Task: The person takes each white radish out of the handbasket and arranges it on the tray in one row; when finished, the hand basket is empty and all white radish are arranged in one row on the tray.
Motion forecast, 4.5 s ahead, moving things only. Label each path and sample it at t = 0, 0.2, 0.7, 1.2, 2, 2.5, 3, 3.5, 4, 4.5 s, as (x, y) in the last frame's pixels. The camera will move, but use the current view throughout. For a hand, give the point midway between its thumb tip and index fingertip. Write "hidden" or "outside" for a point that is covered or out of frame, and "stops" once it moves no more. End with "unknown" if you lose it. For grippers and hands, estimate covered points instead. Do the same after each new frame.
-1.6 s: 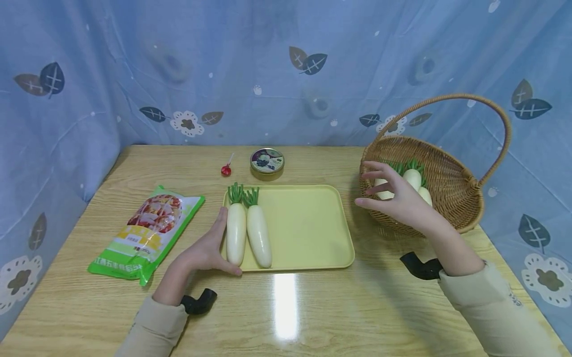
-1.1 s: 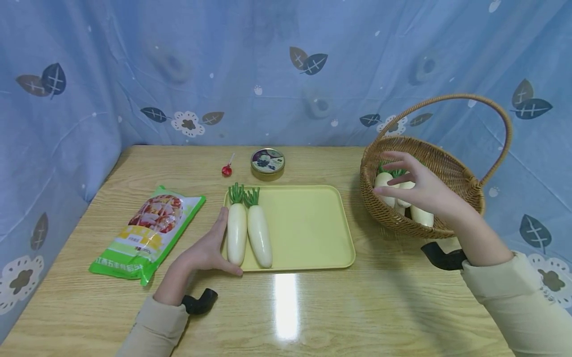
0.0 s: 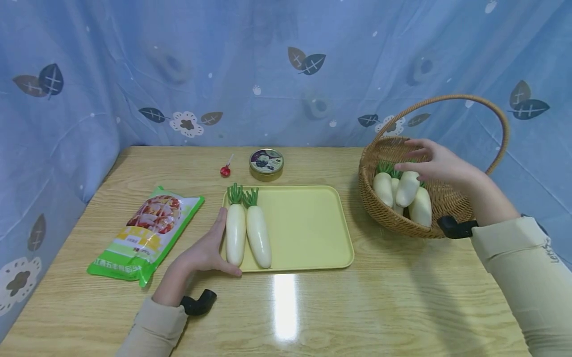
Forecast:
white radish with green leaves: (408, 188) (408, 188) (408, 188) (408, 188) (406, 187) (406, 186) (406, 185) (408, 179) stops
right hand: (405, 151) (406, 150) (410, 153) (411, 163) (404, 173) (403, 174) (406, 173) (407, 167) stops

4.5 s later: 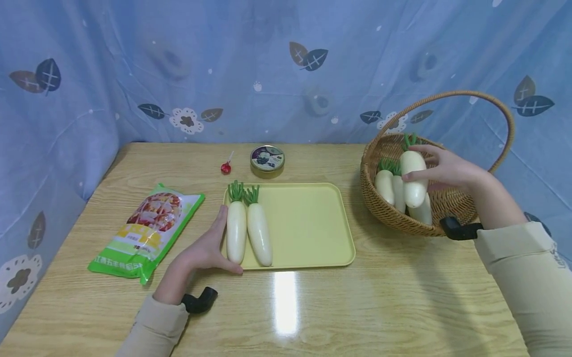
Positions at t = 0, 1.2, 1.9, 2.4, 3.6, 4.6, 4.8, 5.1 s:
white radish with green leaves: (414, 178) (396, 197) (382, 205) (366, 209) (329, 219) (305, 227) (301, 229) (294, 230)
right hand: (410, 160) (396, 177) (380, 186) (363, 191) (324, 206) (300, 214) (296, 216) (289, 217)

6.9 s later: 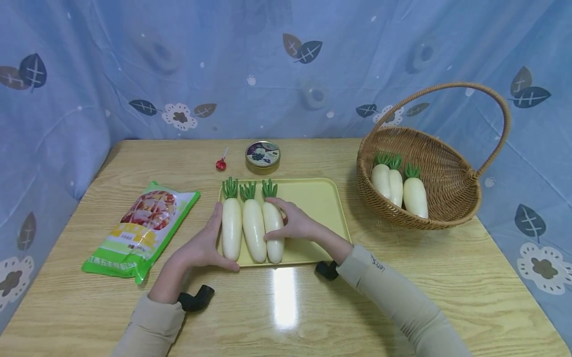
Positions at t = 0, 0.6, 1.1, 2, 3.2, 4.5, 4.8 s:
right hand: (266, 217) (268, 217) (272, 216) (285, 204) (320, 190) (378, 150) (383, 145)

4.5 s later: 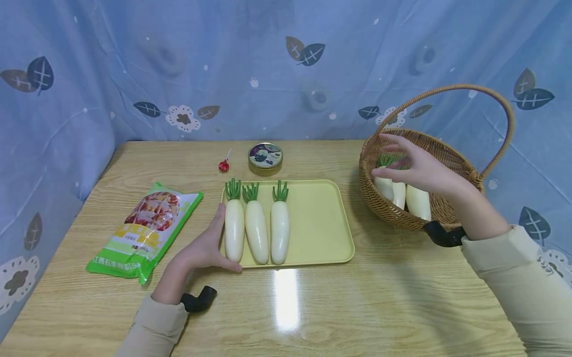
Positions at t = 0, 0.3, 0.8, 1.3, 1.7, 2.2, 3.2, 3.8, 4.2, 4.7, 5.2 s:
white radish with green leaves: (383, 185) (383, 185) (383, 185) (383, 185) (383, 185) (383, 185) (383, 183) (384, 182) (390, 175) (397, 168) (400, 171)
right hand: (381, 151) (386, 147) (390, 145) (391, 145) (389, 146) (381, 157) (377, 174) (380, 170) (385, 161) (391, 151) (394, 152)

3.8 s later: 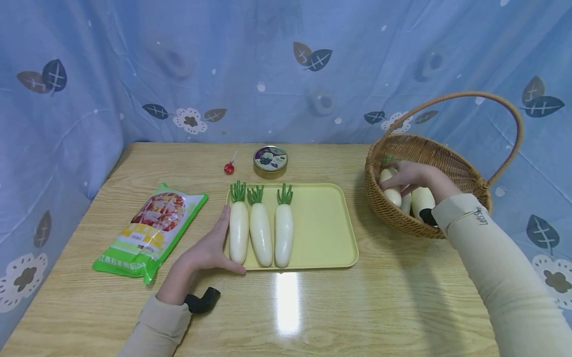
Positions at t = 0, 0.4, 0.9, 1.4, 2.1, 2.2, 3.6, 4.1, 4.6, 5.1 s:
white radish with green leaves: (390, 187) (395, 180) (403, 173) (406, 177) (409, 185) (409, 187) (375, 221) (351, 233) (332, 238) (322, 237)
right hand: (385, 175) (390, 166) (397, 156) (400, 157) (405, 165) (406, 168) (369, 202) (345, 216) (326, 225) (317, 224)

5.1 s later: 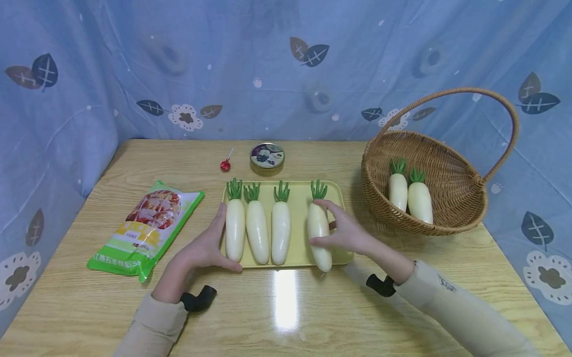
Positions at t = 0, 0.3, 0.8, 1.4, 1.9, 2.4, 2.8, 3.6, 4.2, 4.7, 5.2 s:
white radish with green leaves: (319, 235) (314, 234) (303, 232) (296, 231) stops
right hand: (313, 222) (309, 221) (297, 219) (291, 217) (289, 217) (292, 217) (293, 217) (304, 211) (332, 198) (360, 187) (381, 184)

